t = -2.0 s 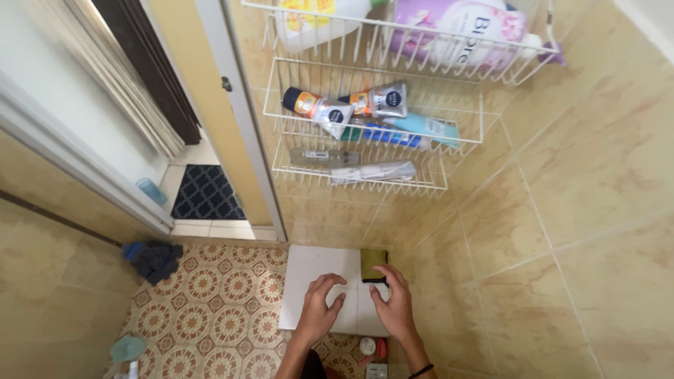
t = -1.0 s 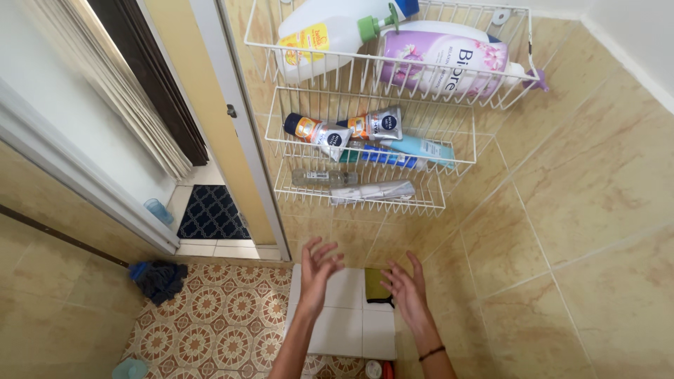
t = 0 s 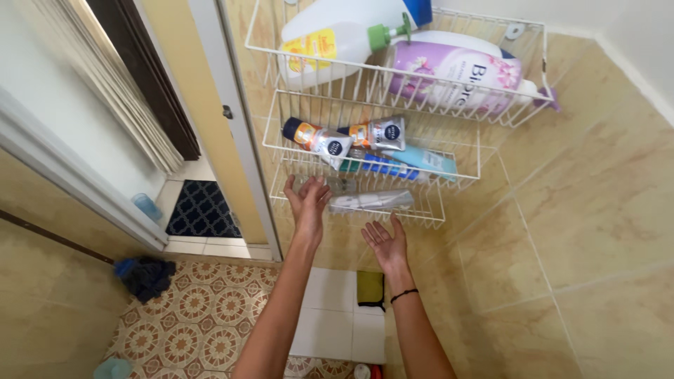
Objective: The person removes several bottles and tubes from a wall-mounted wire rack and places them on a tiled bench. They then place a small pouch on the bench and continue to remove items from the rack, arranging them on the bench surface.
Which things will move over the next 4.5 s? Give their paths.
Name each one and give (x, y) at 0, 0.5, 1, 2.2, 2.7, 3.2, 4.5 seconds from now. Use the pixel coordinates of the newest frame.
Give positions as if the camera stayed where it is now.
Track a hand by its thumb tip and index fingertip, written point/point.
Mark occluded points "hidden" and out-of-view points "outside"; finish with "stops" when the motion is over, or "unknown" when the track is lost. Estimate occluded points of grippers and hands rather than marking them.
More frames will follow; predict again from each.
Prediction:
white three-tier wire rack with toiletries: (388, 114) (383, 107) (383, 106) (381, 103) (364, 148) (360, 161) (367, 163)
left hand: (319, 181)/(294, 177) (332, 159)/(296, 169) (334, 157)/(301, 162) (333, 157)/(306, 173) (319, 199)/(320, 198) (319, 217)/(292, 229) (326, 227)/(318, 224)
right hand: (395, 218)/(388, 216) (390, 205)/(393, 209) (390, 209)/(386, 207) (396, 213)/(390, 209) (382, 251)/(377, 246) (376, 262)/(370, 257) (378, 268)/(386, 257)

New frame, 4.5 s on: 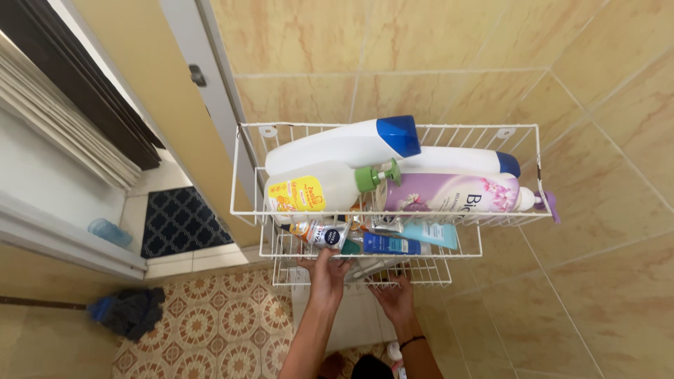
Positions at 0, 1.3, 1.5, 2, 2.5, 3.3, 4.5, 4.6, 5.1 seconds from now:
white three-tier wire rack with toiletries: (381, 200) (346, 235) (355, 234) (370, 229) (384, 228) (383, 224) (376, 223) stops
left hand: (331, 248)/(322, 240) (329, 267)/(326, 261) (332, 266)/(330, 264) (343, 268)/(342, 262) (351, 265)/(351, 258) (354, 261)/(348, 261) (344, 266)/(333, 264) (341, 267)/(326, 268) (340, 266)/(327, 264)
right hand: (393, 278)/(401, 261) (383, 299)/(387, 292) (386, 296)/(390, 287) (403, 299)/(414, 292) (408, 293)/(408, 289) (411, 290)/(411, 288) (415, 292)/(421, 296) (416, 291)/(420, 292) (418, 291)/(426, 295)

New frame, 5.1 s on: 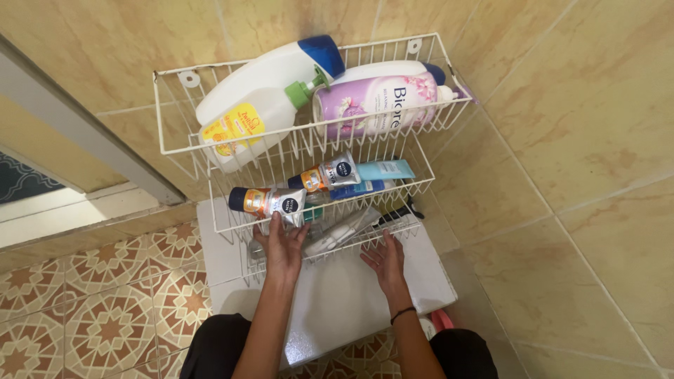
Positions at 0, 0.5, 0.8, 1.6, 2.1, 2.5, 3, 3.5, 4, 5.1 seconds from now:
white three-tier wire rack with toiletries: (316, 149) (315, 145) (314, 146) (327, 141) (307, 145) (287, 156) (274, 152) (275, 153) (277, 157) (272, 162)
olive green cloth with black trim: (392, 202) (392, 202) (392, 202) (392, 202) (392, 202) (392, 202) (392, 202) (394, 228) (390, 248) (356, 287)
left hand: (277, 217)/(257, 219) (278, 203)/(253, 217) (278, 205)/(252, 218) (285, 205)/(256, 213) (271, 214)/(238, 218) (247, 214)/(229, 204) (237, 210)/(224, 196) (243, 211)/(225, 199) (244, 211)/(230, 201) (235, 213)/(208, 222)
right hand: (386, 231)/(390, 235) (378, 241)/(392, 234) (394, 235)/(388, 235) (382, 229)/(406, 224) (364, 237)/(384, 231) (342, 245)/(365, 236) (384, 243)/(390, 235) (383, 266)/(380, 252) (401, 278)/(399, 272) (419, 268)/(423, 257)

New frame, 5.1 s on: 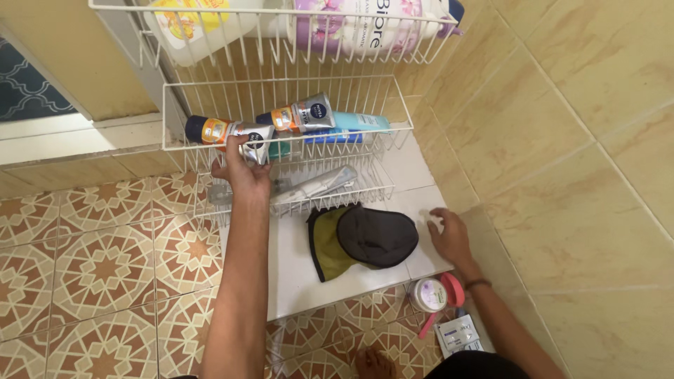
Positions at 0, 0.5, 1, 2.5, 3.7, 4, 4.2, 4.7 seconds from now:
white three-tier wire rack with toiletries: (284, 95) (288, 97) (297, 96) (294, 96) (334, 88) (336, 100) (339, 111) (337, 93)
olive green cloth with black trim: (361, 240) (359, 243) (371, 239) (359, 232) (341, 225) stops
left hand: (244, 140)/(214, 155) (243, 141)/(221, 147) (249, 138)/(228, 146) (252, 141)/(223, 159) (274, 143)/(249, 149) (275, 162)/(249, 171) (283, 175)/(252, 182) (287, 155)/(255, 166)
right hand: (427, 223)/(431, 212) (386, 240)/(385, 231) (364, 263)/(364, 246) (335, 241)/(336, 216) (368, 194)/(384, 194) (368, 212)/(387, 211) (368, 223)/(387, 221) (364, 205)/(384, 205)

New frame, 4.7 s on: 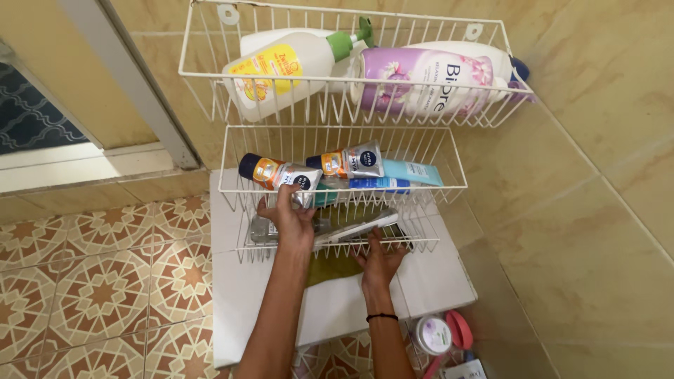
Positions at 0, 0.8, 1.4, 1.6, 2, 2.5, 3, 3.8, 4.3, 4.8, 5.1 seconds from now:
white three-tier wire rack with toiletries: (348, 128) (350, 97) (355, 99) (358, 99) (359, 95) (359, 89) (357, 90) (354, 94) (351, 94) stops
olive green cloth with black trim: (351, 245) (351, 245) (351, 245) (351, 245) (329, 201) (326, 196) (324, 193) (331, 188) (327, 193) stops
left hand: (295, 188)/(262, 196) (308, 152)/(277, 160) (313, 148)/(283, 158) (308, 155)/(288, 157) (258, 177)/(248, 182) (284, 165)/(276, 146) (281, 152)/(281, 152) (280, 149)/(274, 152) (277, 150)/(274, 153) stops
right hand: (371, 238)/(393, 238) (379, 193)/(395, 190) (382, 186)/(398, 190) (391, 200)/(404, 204) (320, 235)/(327, 217) (303, 232)/(302, 212) (289, 225)/(292, 208) (266, 214)/(283, 192) (311, 226)/(312, 214) (338, 223)/(354, 206) (342, 227)/(355, 206)

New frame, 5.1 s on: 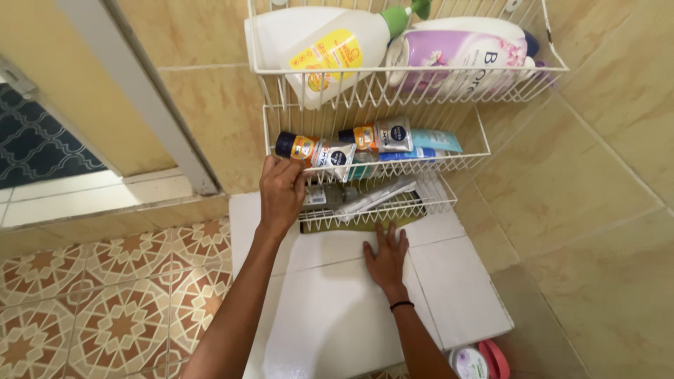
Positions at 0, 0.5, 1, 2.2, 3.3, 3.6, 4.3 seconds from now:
left hand: (307, 171)/(304, 171) (310, 190)/(304, 166) (302, 179)/(303, 172) (357, 254)/(361, 250) (333, 286)/(326, 283) (363, 364)/(359, 361) outside
right hand: (366, 245)/(378, 224) (398, 208)/(409, 210) (391, 202)/(410, 198) (375, 257)/(379, 250) (409, 262)/(404, 257) (412, 256)/(406, 251) (384, 263)/(377, 257)

